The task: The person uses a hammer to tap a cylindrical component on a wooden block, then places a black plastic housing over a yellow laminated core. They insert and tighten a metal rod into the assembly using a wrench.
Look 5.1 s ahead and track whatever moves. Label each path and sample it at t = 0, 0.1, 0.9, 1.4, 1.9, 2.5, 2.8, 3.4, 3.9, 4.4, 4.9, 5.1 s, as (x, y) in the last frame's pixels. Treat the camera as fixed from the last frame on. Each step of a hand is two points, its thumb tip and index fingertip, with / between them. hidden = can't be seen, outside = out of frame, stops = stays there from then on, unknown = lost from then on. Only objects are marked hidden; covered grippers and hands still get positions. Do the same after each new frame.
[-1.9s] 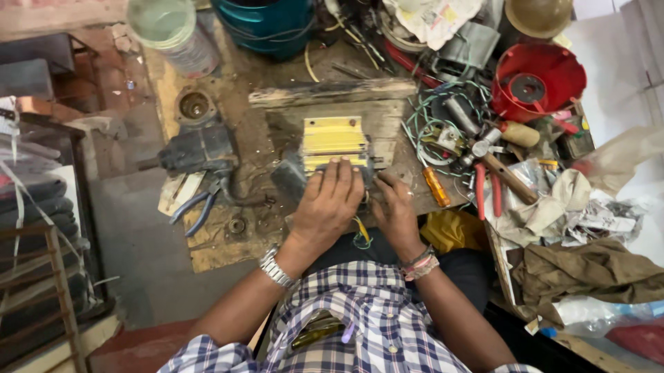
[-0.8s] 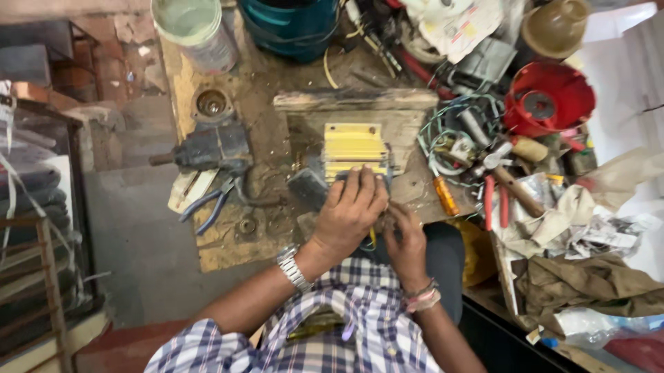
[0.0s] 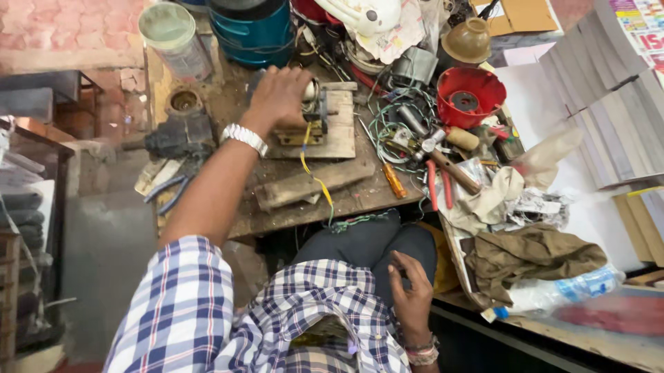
yellow finned electric motor: (301, 116) (299, 115) (302, 115) (299, 113) (312, 120) (313, 116) (316, 116) (299, 108) (292, 112) stops
black plastic housing cover: (254, 83) (254, 83) (254, 83) (254, 83) (254, 83) (254, 83) (254, 83) (258, 67) (260, 54) (295, 90) stops
narrow wooden plank with white block: (315, 183) (315, 183) (308, 175) (293, 173) (303, 165) (296, 172) stops
left hand: (304, 122)/(308, 81) (303, 120)/(304, 79) (305, 121)/(308, 78) (300, 111)/(302, 74) (310, 114)/(317, 78) (330, 84)/(317, 83) (331, 83)/(317, 84) (299, 81)/(279, 53) (245, 82)/(261, 25) (235, 63)/(226, 63) (253, 96)/(255, 98) (252, 91)/(265, 106)
right hand: (392, 267)/(395, 253) (401, 275)/(404, 262) (355, 185)/(352, 166) (345, 185)/(335, 175) (340, 179)/(343, 175) (336, 115)/(337, 120) (336, 113)/(339, 126) (341, 145)/(345, 135) (347, 156)/(350, 147) stops

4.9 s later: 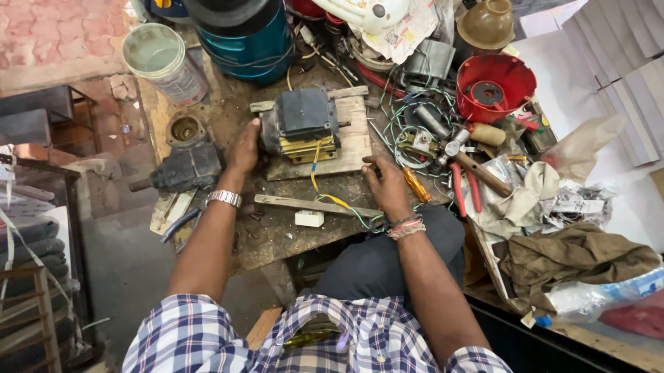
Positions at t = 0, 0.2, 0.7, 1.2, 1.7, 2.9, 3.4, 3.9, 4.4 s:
left hand: (258, 118)/(260, 116) (257, 113)/(271, 124) (258, 124)/(264, 120) (251, 120)/(261, 115) (255, 128)/(264, 122) (257, 117)/(265, 126) (258, 120)/(266, 130) (254, 117)/(266, 127) (257, 115)/(266, 133)

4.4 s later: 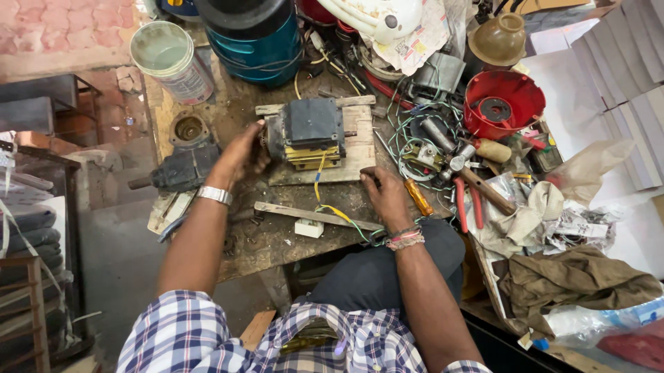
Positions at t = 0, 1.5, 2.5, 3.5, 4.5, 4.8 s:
thin metal rod bolt: hidden hidden hidden hidden (344, 183) (352, 144)
left hand: (263, 119)/(270, 137) (261, 127)/(264, 128) (230, 163)/(216, 177) (241, 229)/(237, 237) (338, 183)/(343, 187) (312, 115)/(299, 95)
right hand: (363, 176)/(366, 172) (362, 177)/(364, 173) (370, 176)/(374, 174) (368, 180)/(369, 174) (349, 188)/(347, 178) (355, 155)/(357, 146)

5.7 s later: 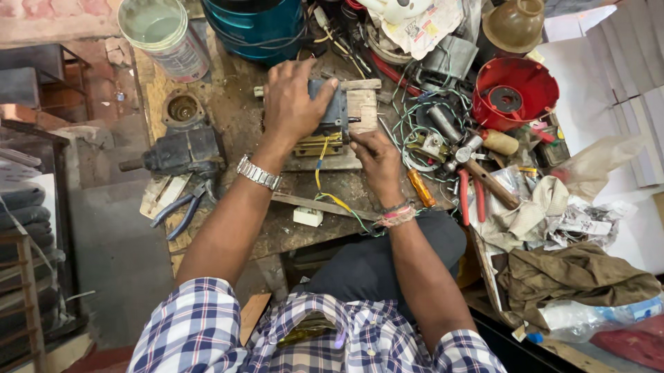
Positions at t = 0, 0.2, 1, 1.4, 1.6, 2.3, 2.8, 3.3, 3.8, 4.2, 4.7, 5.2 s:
left hand: (333, 82)/(313, 59) (333, 84)/(315, 65) (337, 88)/(319, 72) stops
right hand: (353, 145)/(353, 133) (352, 144)/(353, 135) (355, 147)/(356, 134) (357, 146)/(355, 137) (355, 145)/(357, 139) (365, 150)/(354, 136) (352, 143)/(360, 143) (364, 145)/(365, 143) (357, 145)/(356, 134) stops

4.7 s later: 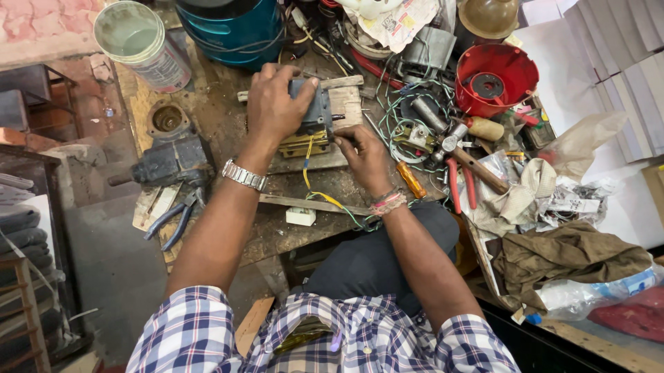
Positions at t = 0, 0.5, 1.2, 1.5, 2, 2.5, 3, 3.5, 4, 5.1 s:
right hand: (338, 140)/(339, 134) (338, 141)/(337, 134) (339, 144)/(337, 135) (338, 140)/(341, 132) (338, 140)/(338, 135) (336, 143)/(337, 133) (342, 139)/(341, 128) (339, 140)/(337, 132) (380, 135)/(378, 124) (449, 103)/(449, 103)

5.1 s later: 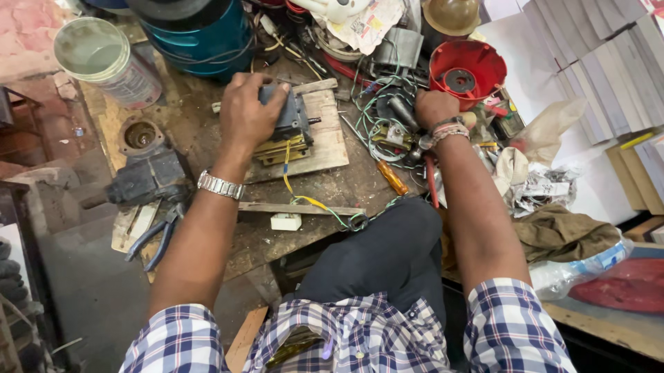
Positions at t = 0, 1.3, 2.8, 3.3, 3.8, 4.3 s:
right hand: (422, 100)/(423, 100) (429, 83)/(431, 78) (361, 131)/(358, 128) (360, 130)/(358, 128) (358, 130)/(356, 127) (347, 120)/(346, 91)

